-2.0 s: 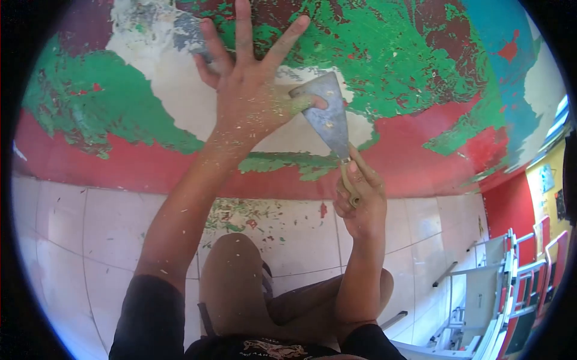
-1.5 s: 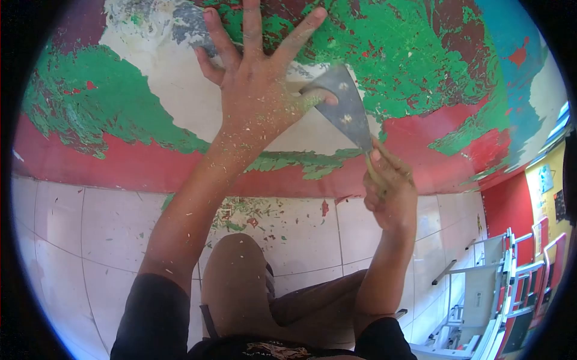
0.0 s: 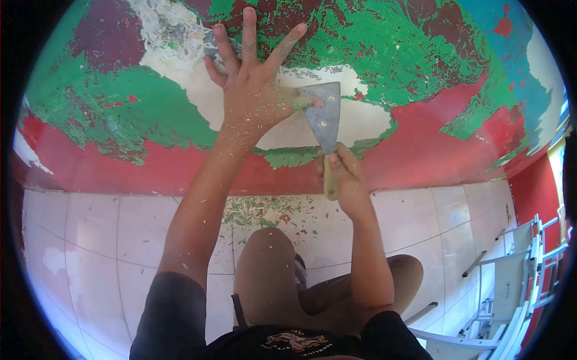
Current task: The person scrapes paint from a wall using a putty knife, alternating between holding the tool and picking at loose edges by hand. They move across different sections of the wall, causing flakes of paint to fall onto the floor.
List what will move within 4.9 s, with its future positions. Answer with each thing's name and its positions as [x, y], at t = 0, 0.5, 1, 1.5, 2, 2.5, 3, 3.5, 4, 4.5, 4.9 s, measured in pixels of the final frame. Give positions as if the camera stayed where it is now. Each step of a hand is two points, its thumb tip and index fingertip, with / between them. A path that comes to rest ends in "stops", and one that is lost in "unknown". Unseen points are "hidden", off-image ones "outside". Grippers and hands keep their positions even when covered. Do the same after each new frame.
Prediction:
metal putty knife with yellow-green handle: [326, 131] [293, 125] [331, 128] [346, 117] [350, 122] [356, 119] [355, 112] [342, 121] [355, 116] [367, 119] [331, 134]
left hand: [319, 102]/[306, 32] [294, 91]/[271, 16] [321, 98]/[292, 17] [330, 90]/[289, 13] unknown
right hand: [329, 148]/[319, 154] [290, 141]/[291, 154] [343, 157]/[339, 152] [362, 138]/[359, 140] [368, 144]/[365, 144] [370, 139]/[367, 138] [371, 128]/[368, 132] [353, 141]/[348, 142] [374, 129]/[370, 135] [379, 134]/[374, 139] [344, 151]/[348, 150]

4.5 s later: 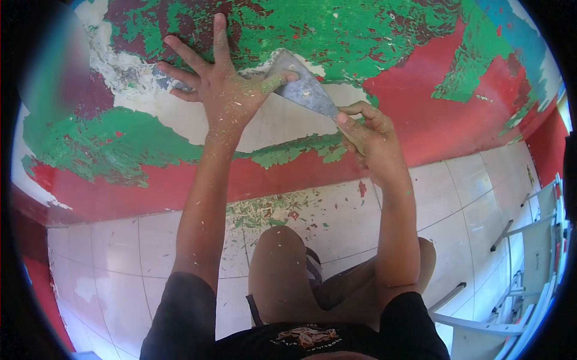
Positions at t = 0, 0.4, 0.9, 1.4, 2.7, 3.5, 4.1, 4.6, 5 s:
metal putty knife with yellow-green handle: [319, 101] [283, 126] [325, 192] [319, 170] [298, 117] [299, 117] [301, 117] [303, 116] [299, 119]
left hand: [292, 79]/[223, 17] [249, 103]/[208, 62] [232, 290]/[214, 271] [235, 274]/[222, 263] [302, 93]/[286, 13] stops
right hand: [336, 113]/[336, 120] [300, 141]/[310, 138] [335, 197]/[339, 191] [336, 179]/[334, 169] [299, 139]/[277, 144] [310, 142]/[283, 146] [308, 144]/[287, 141] stops

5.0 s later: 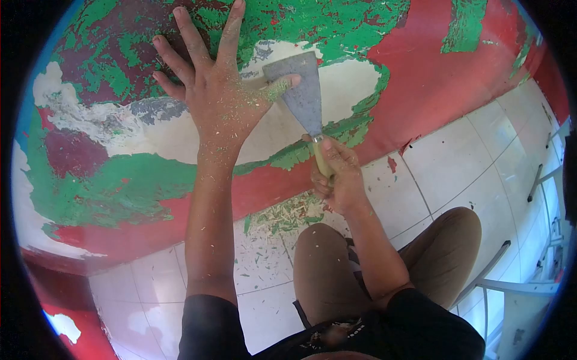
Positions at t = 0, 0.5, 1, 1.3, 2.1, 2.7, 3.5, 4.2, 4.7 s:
metal putty knife with yellow-green handle: [307, 113] [307, 107] [320, 109] [329, 103] [321, 115] [322, 111] [319, 114] [335, 108] [324, 108]
right hand: [328, 136]/[303, 138] [325, 133]/[303, 135] [344, 130]/[319, 139] [350, 116]/[330, 126] [341, 135]/[320, 138] [343, 127]/[322, 134] [343, 128]/[320, 139] [356, 120]/[336, 134] [338, 133]/[316, 143]

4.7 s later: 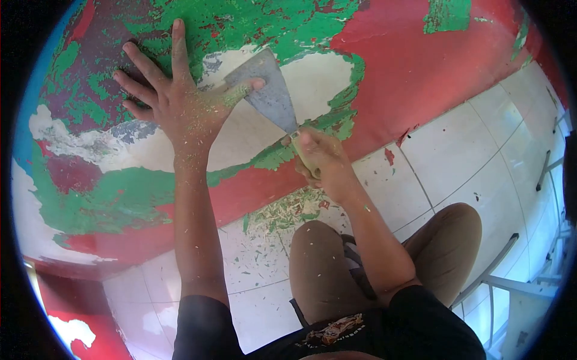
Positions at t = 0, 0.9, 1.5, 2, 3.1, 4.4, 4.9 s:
metal putty knife with yellow-green handle: [279, 111] [280, 111] [281, 110] [290, 104] [281, 105] [289, 101] [288, 99]
left hand: [261, 86]/[189, 19] [241, 70]/[171, 29] [259, 81]/[190, 18] [237, 68]/[175, 28] [259, 80]/[191, 21] [232, 69]/[176, 37] [259, 78]/[192, 18]
right hand: [297, 134]/[283, 146] [298, 129]/[291, 140] [301, 132]/[297, 135] [304, 123]/[301, 129] [305, 122]/[301, 130] [312, 116]/[312, 126] [311, 114]/[308, 130]

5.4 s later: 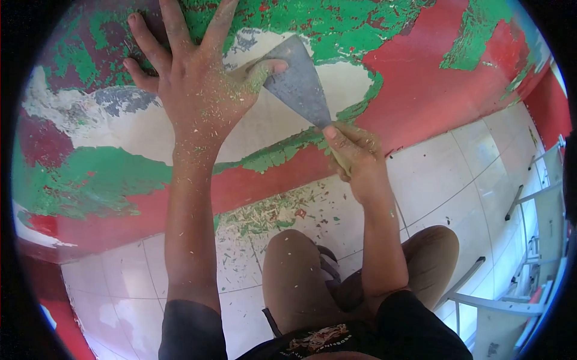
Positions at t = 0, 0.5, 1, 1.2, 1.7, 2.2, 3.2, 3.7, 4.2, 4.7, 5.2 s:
metal putty knife with yellow-green handle: [311, 104] [307, 103] [310, 107] [312, 102] [311, 96] [292, 84] [306, 79] [301, 108] [299, 94] [304, 108] [306, 104]
left hand: [282, 59]/outside [260, 48]/outside [251, 48]/outside [257, 47]/outside [267, 48]/outside [257, 54]/outside [278, 48]/outside [261, 44]/outside [279, 55]/outside [267, 52]/outside [252, 39]/outside
right hand: [328, 125]/[320, 136] [323, 128]/[313, 139] [330, 126]/[315, 136] [331, 122]/[318, 133] [328, 118]/[319, 130] [319, 104]/[307, 118] [330, 108]/[316, 118] [320, 129]/[303, 135] [319, 116]/[303, 126] [324, 129]/[308, 142] [326, 124]/[306, 135]

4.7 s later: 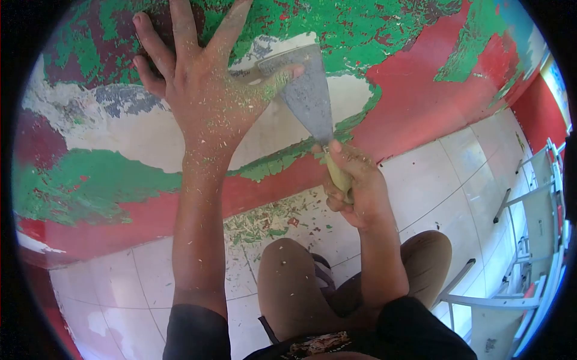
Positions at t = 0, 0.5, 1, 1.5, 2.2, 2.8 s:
metal putty knife with yellow-green handle: [316, 120] [317, 115] [323, 109] [316, 119] [320, 101] [326, 106]
left hand: [280, 61]/outside [263, 46]/outside [269, 47]/outside [256, 43]/outside [260, 43]/outside unknown
right hand: [333, 140]/[314, 152] [336, 135]/[312, 145] [343, 127]/[320, 141] [336, 139]/[314, 153] [339, 122]/[320, 136] [350, 123]/[331, 139]

